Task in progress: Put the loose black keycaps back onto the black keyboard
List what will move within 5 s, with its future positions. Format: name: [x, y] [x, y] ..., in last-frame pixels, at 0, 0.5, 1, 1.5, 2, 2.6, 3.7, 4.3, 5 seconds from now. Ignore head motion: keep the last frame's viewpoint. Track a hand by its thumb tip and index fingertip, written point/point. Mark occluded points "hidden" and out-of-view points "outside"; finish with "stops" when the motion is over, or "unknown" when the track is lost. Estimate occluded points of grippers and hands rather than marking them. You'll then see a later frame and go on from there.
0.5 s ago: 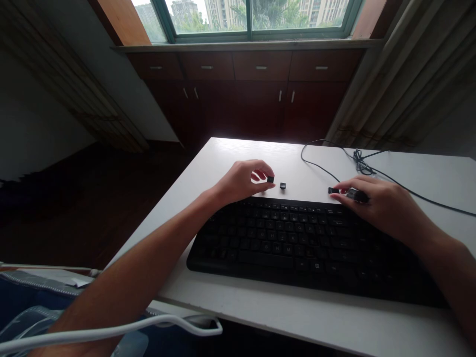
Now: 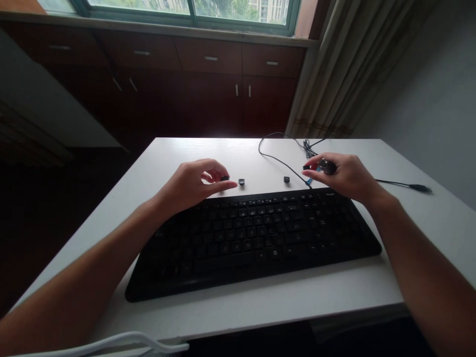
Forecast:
black keycap: [306, 168] [306, 163] [299, 170] [295, 177] [293, 181] [291, 180] [296, 180] [293, 180] [291, 185]
black-handled metal tool: [326, 167] [328, 163] [319, 172] [314, 177] [313, 180] [308, 180] [311, 177] [311, 177] [315, 172]
left hand: [235, 185]/[227, 179] [234, 181]/[227, 181] [233, 181]/[233, 170] [229, 179]/[230, 168] [228, 177]/[231, 165] [232, 184]/[230, 173] [226, 182]/[222, 176] [225, 181]/[224, 172] [165, 286]/[171, 273]
right hand: [305, 174]/[307, 167] [307, 168]/[307, 163] [300, 176]/[300, 170] [296, 184]/[295, 176] [295, 188]/[295, 177] [291, 186]/[293, 179] [294, 184]/[297, 181] [292, 184]/[296, 180] [296, 174]/[301, 172]

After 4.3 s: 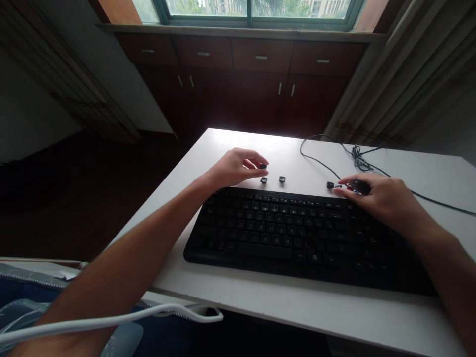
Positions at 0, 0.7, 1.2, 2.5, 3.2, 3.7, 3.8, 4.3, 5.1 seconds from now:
black-handled metal tool: [361, 186] [368, 181] [363, 223] [260, 225] [189, 246] [259, 229] [258, 228] [238, 229] [251, 229]
left hand: [269, 174]/[268, 165] [214, 254]/[223, 244] [214, 259]/[224, 253] [208, 259]/[220, 258] [190, 237]/[200, 224] [209, 259]/[224, 256] stops
right hand: [336, 190]/[340, 187] [344, 180]/[348, 179] [311, 206]/[328, 238] [229, 207]/[249, 245] [155, 216]/[192, 277] [223, 205]/[259, 253] [221, 205]/[257, 252] [201, 204]/[231, 250] [214, 206]/[240, 247]

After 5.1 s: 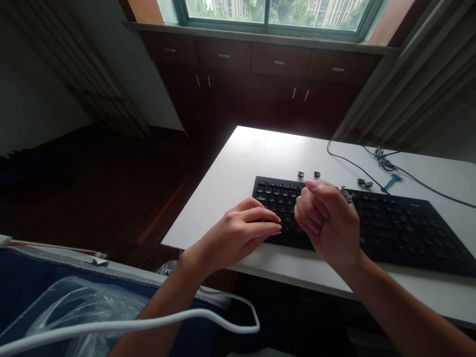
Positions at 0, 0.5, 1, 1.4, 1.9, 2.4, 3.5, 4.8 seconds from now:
black-handled metal tool: [347, 196] [334, 192] [333, 203] [353, 199] [397, 211] [440, 216] [449, 224] [315, 204]
left hand: [271, 233]/[284, 232] [273, 233]/[286, 232] [276, 238]/[275, 212] [275, 234]/[284, 233] [272, 232]/[288, 231] [270, 231]/[284, 229] [269, 232]/[284, 230] [276, 234]/[280, 215]
right hand: [306, 180]/[327, 214] [295, 176]/[313, 212] [287, 187]/[306, 227] [309, 180]/[330, 223] [348, 189]/[368, 229] [390, 191]/[410, 232] [398, 200]/[418, 243] [279, 190]/[296, 226]

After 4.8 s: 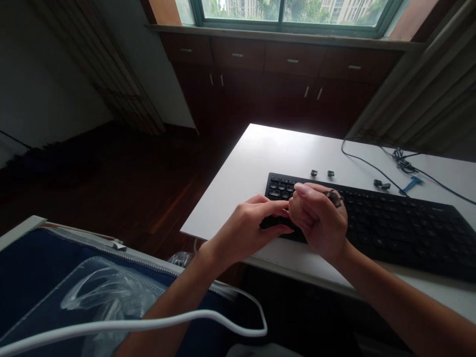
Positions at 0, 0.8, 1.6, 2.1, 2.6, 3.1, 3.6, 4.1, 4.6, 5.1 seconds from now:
black keycap: [377, 182] [377, 182] [377, 182] [372, 173] [284, 219] [278, 222] [277, 222] [278, 221] [278, 220] hidden
black-handled metal tool: [334, 198] [340, 184] [409, 161] [397, 173] [296, 236] [301, 241] [300, 246] [300, 240] [302, 244] [367, 197]
left hand: [289, 229]/[294, 210] [289, 234]/[289, 207] [283, 220]/[291, 215] [268, 202]/[278, 195] [266, 199]/[270, 193] [268, 202]/[273, 198] stops
right hand: [297, 184]/[313, 220] [302, 174]/[324, 206] [383, 163]/[388, 167] [370, 179]/[368, 178] [291, 224]/[279, 219] [292, 231]/[275, 217] [289, 231]/[280, 223] [290, 228]/[279, 220] [291, 229]/[280, 224] [310, 184]/[331, 223]

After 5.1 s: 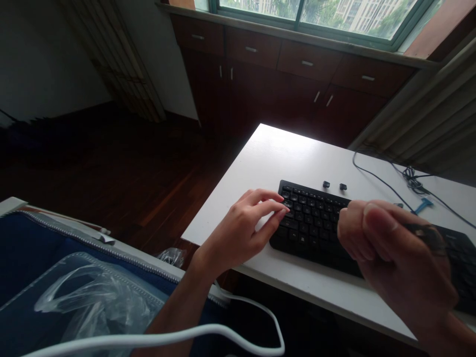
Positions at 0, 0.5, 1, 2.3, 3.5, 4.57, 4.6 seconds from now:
black keycap: [343, 186] [343, 186] [343, 186] [343, 186] [347, 185] [353, 189] [352, 189]
black keycap: [399, 205] hidden hidden [397, 201] [435, 190] [422, 200] [421, 199]
black-handled metal tool: [429, 238] [395, 211] outside [416, 206] outside [451, 207] [450, 208]
left hand: [283, 217]/[291, 214] [275, 209]/[282, 205] [293, 238]/[294, 213] [325, 187]/[323, 181] [346, 188]/[349, 191] [351, 190]/[354, 190] [351, 190]/[354, 190]
right hand: [349, 209]/[370, 257] [322, 193]/[349, 244] [410, 185]/[444, 237] [399, 203]/[392, 200] [437, 196]/[433, 189] [426, 203]/[413, 197] [425, 204]/[412, 197]

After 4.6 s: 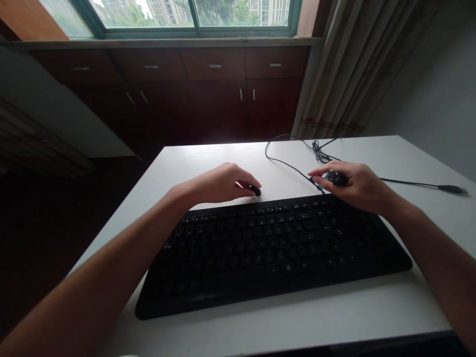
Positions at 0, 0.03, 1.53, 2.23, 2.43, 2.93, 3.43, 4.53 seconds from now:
black keycap: [257, 191] [256, 192] [257, 193] [279, 214] [279, 215] [278, 220] [275, 221] [281, 223]
black keycap: [312, 179] [311, 180] [302, 186] [296, 189] stops
black-handled metal tool: [335, 178] [335, 179] [320, 181] [320, 214] [318, 216] [313, 221] [313, 227] [310, 225]
left hand: [253, 194]/[261, 191] [253, 195]/[261, 191] [255, 202]/[256, 194] [279, 230]/[278, 211] [281, 235]/[278, 212] [277, 235]/[283, 220] [270, 231]/[281, 219] [275, 229]/[286, 213]
right hand: [316, 182]/[310, 177] [316, 182]/[309, 177] [303, 191]/[303, 187] [296, 227]/[290, 211] [289, 229]/[285, 213] [290, 229]/[277, 219] [294, 228]/[271, 219] [290, 234]/[278, 221]

